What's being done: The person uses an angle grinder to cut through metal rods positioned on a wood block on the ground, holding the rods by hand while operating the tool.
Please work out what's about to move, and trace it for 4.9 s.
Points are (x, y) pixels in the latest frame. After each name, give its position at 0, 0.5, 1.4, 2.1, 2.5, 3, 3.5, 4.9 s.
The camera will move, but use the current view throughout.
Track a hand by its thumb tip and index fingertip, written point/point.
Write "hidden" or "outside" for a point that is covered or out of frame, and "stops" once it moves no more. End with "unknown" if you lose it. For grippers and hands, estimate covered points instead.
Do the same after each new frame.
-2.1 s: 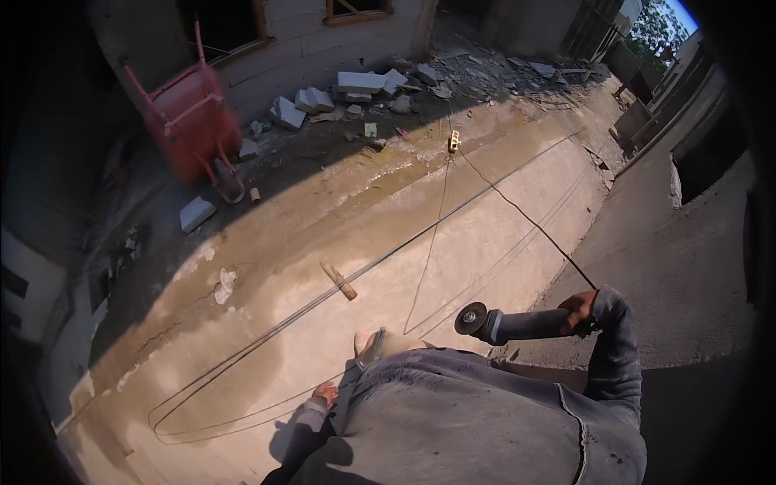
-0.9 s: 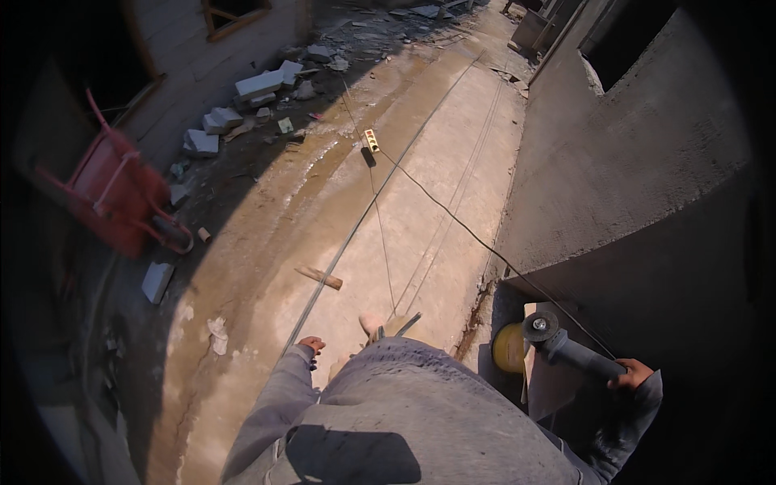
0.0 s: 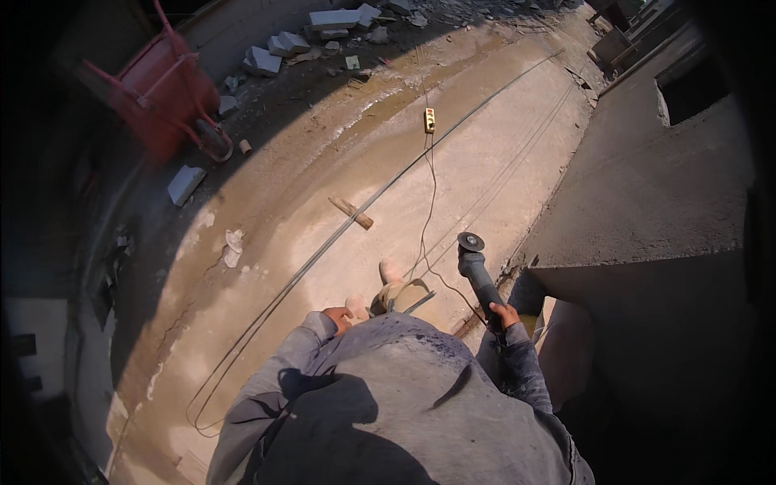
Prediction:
grey angle grinder: (480, 279) (447, 272) (411, 311) (372, 263) (368, 261) (344, 249) (335, 244) (351, 243)
left hand: (351, 326)/(349, 317) (349, 354)/(346, 358) (346, 364)/(337, 358) (381, 265)/(380, 269) (378, 262)/(374, 259) (356, 258)/(354, 250) (339, 243)/(341, 236) (359, 249)/(355, 244)
right hand: (493, 302)/(491, 306) (462, 283)/(461, 292) (439, 325)/(443, 322) (369, 292)/(371, 279) (379, 299)/(382, 281) (369, 288)/(362, 273) (357, 277)/(348, 265) (349, 263)/(351, 246)

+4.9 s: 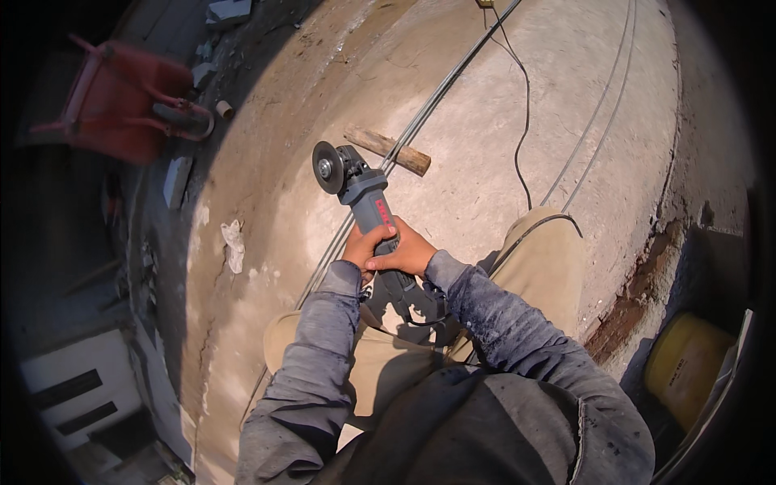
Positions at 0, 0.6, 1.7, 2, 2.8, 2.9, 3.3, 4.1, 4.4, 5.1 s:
grey angle grinder: (372, 216) (374, 220) (394, 210) (422, 197) (465, 139) (490, 114) (620, 114) (449, 150) (444, 146) (438, 148)
long bent metal rod: (347, 232) (347, 232) (347, 232) (347, 232) (347, 232) (347, 232) (347, 232) (306, 254) (313, 253) (319, 249)
long bent metal rod: (342, 228) (342, 228) (342, 228) (342, 228) (342, 228) (342, 228) (342, 228) (301, 252) (309, 253) (315, 250)
left hand: (389, 227)/(383, 215) (397, 230)/(395, 228) (417, 228)/(402, 234) (432, 253)/(397, 217) (465, 238)/(446, 206) (448, 229)/(435, 203) (409, 223)/(402, 218) (365, 222)/(362, 219) stops
right hand: (370, 264)/(377, 221) (384, 258)/(396, 229) (401, 233)/(406, 219) (408, 216)/(419, 201) (455, 150)/(465, 144) (478, 125)/(488, 114) (613, 136)/(620, 106) (450, 168)/(457, 154) (448, 163)/(454, 148) (440, 167)/(446, 151)

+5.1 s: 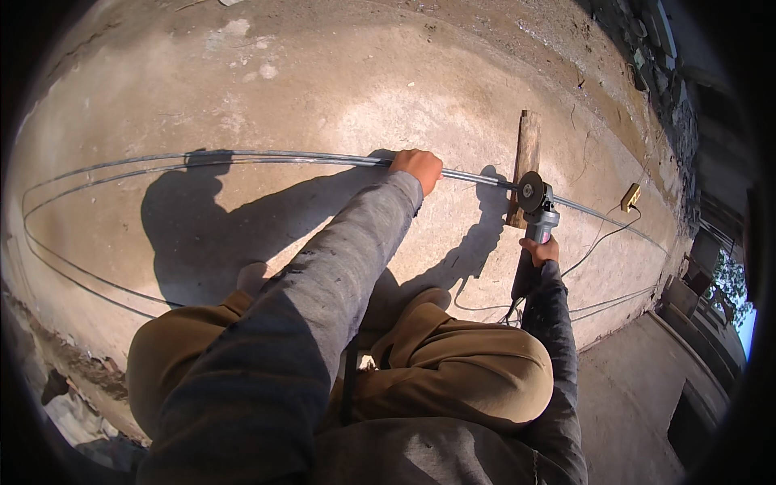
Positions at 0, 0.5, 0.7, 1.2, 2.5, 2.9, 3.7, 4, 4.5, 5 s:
grey angle grinder: (537, 230) (537, 229) (537, 229) (536, 228) (538, 230) (540, 251) (533, 247) stops
long bent metal rod: (416, 169) (415, 168) (416, 169) (417, 169) (419, 169) (425, 178) (420, 189) stops
left hand: (439, 174)/(428, 174) (436, 175)/(431, 175) (439, 175)/(430, 174) (437, 175)/(432, 174) (434, 175)/(432, 171) (432, 181)/(440, 176) (445, 194)/(429, 193) stops
right hand: (523, 241)/(532, 235) (522, 240)/(532, 233) (522, 239)/(531, 233) (522, 240)/(532, 233) (523, 239)/(531, 235) (527, 256)/(532, 252) (518, 258)/(526, 253) stops

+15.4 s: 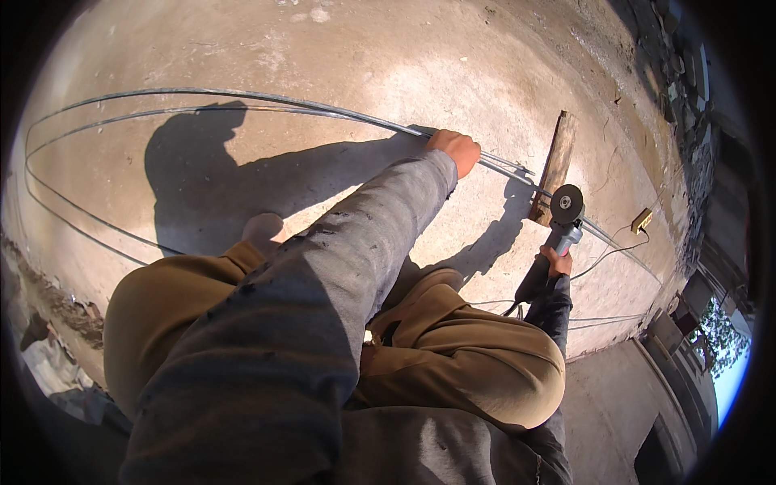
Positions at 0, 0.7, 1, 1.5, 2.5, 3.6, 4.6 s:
grey angle grinder: (559, 239) (561, 223) (561, 221) (561, 222) (558, 222) (552, 226) (551, 224)
long bent metal rod: (455, 145) (457, 131) (458, 132) (457, 132) (454, 126) stops
left hand: (467, 154)/(465, 155) (474, 142)/(466, 141) (474, 143)/(467, 142) (474, 143)/(468, 141) (486, 52)/(484, 54) unknown
right hand: (545, 248)/(549, 244) (548, 232)/(552, 230) (547, 231)/(551, 228) (547, 232)/(551, 229) (543, 232)/(548, 229) stops

